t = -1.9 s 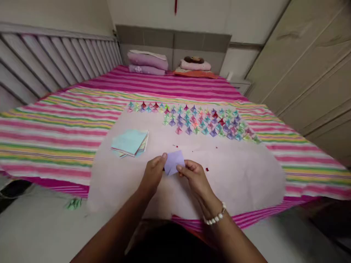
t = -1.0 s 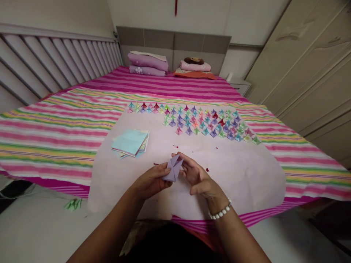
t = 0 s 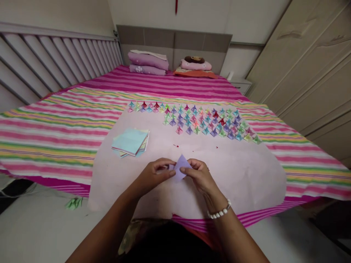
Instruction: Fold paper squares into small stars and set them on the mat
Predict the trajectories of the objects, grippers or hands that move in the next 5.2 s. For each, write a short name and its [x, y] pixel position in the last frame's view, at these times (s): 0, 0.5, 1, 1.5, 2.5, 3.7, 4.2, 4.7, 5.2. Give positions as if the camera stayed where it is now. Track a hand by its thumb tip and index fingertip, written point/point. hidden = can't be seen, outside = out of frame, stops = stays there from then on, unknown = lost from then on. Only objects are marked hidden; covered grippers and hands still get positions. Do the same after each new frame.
lavender origami paper: [181, 167] [177, 167] [177, 173] [176, 170] [174, 172] [179, 168] [178, 170] [179, 173] [180, 173]
left hand: [175, 172]/[177, 164] [176, 169]/[176, 172] [169, 170]/[176, 170] [178, 174]/[177, 164] [176, 167]/[175, 161] [176, 167]/[174, 162] [174, 166]/[171, 165] [177, 167]/[175, 167] [177, 166]/[174, 168]
right hand: [180, 169]/[183, 169] [178, 169]/[181, 169] [182, 171]/[182, 167] [179, 171]/[180, 165] [176, 168]/[179, 168] [182, 161]/[182, 167] [180, 164]/[180, 168] [180, 163]/[181, 169] [182, 161]/[181, 168]

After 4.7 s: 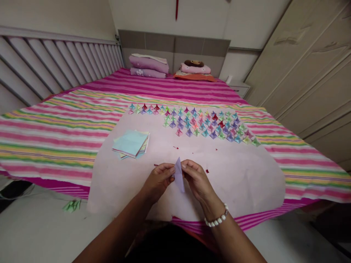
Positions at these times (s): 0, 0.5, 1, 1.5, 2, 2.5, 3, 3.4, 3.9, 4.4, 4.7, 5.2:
lavender origami paper: [179, 175] [180, 174] [176, 172] [176, 172] [177, 172] [176, 172] [179, 173] [180, 171] [180, 164] [175, 166] stops
left hand: [177, 168]/[175, 169] [177, 168]/[174, 169] [175, 166]/[173, 167] [175, 166]/[173, 165] [174, 166]/[173, 166] [174, 166]/[171, 165] [174, 164]/[173, 161] [180, 174]/[175, 169] [182, 170]/[178, 169] [177, 169]/[175, 165] [176, 170]/[177, 164] [176, 171]/[178, 164]
right hand: [181, 165]/[181, 170] [182, 163]/[182, 170] [181, 168]/[177, 166] [179, 174]/[177, 165] [180, 175]/[177, 166] [180, 174]/[179, 162] [181, 168]/[179, 167] [183, 167]/[182, 165] [181, 168]/[178, 164] [181, 168]/[175, 165] [178, 172]/[171, 167] [181, 170]/[173, 167]

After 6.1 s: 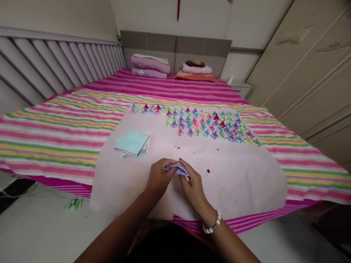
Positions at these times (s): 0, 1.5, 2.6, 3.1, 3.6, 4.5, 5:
left hand: [173, 168]/[177, 162] [171, 165]/[176, 164] [176, 172]/[170, 165] [176, 168]/[174, 169] [181, 174]/[178, 172] [178, 165]/[178, 169] [179, 169]/[178, 172]
right hand: [182, 175]/[178, 158] [173, 178]/[176, 157] [177, 181]/[174, 178] [176, 174]/[176, 175] [176, 175]/[179, 171] [181, 167]/[180, 174] [178, 166]/[178, 170]

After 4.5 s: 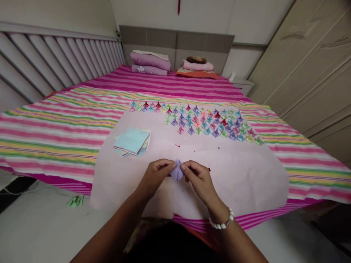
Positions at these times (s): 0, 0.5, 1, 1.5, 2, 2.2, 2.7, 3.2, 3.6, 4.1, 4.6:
left hand: [178, 164]/[179, 168] [180, 168]/[179, 171] [184, 174]/[180, 172] [184, 170]/[180, 170] [187, 175]/[181, 178] [187, 175]/[184, 178] [185, 175]/[182, 178] [184, 177]/[180, 181] [178, 169]/[173, 166] [178, 168]/[172, 164] [178, 171]/[173, 171]
right hand: [181, 166]/[180, 173] [179, 165]/[179, 169] [180, 162]/[180, 167] [184, 156]/[185, 160] [183, 159]/[184, 160] [184, 159]/[186, 160] [181, 163]/[180, 161] [181, 164]/[185, 171] [179, 166]/[181, 165] [183, 165]/[184, 160] [181, 170]/[181, 166]

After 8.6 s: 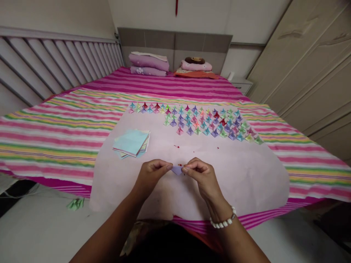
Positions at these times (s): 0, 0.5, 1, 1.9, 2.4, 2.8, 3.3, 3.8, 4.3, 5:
left hand: [172, 165]/[172, 167] [177, 165]/[180, 164] [178, 168]/[176, 168] [181, 168]/[181, 166] [175, 169]/[179, 167] [178, 170]/[180, 168] [177, 166]/[172, 158] [177, 163]/[174, 173] [178, 164]/[175, 173] [176, 167]/[173, 173]
right hand: [182, 169]/[185, 169] [183, 165]/[185, 166] [182, 164]/[182, 169] [180, 169]/[178, 168] [183, 168]/[181, 164] [184, 162]/[181, 164] [175, 171]/[179, 175] [174, 171]/[177, 180] [177, 170]/[179, 179] [181, 169]/[183, 161]

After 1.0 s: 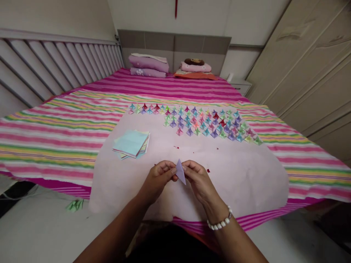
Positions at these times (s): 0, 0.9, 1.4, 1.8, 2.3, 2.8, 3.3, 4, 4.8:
left hand: [177, 169]/[176, 169] [181, 169]/[180, 167] [174, 170]/[179, 168] [177, 170]/[180, 169] [177, 167]/[171, 159] [177, 163]/[173, 173] [178, 165]/[174, 174] [175, 168]/[172, 173] [178, 174]/[175, 172]
right hand: [182, 165]/[181, 170] [180, 169]/[178, 169] [183, 169]/[181, 165] [183, 163]/[180, 164] [175, 172]/[178, 176] [173, 172]/[177, 181] [176, 171]/[178, 180] [180, 170]/[182, 161] [178, 174]/[180, 170]

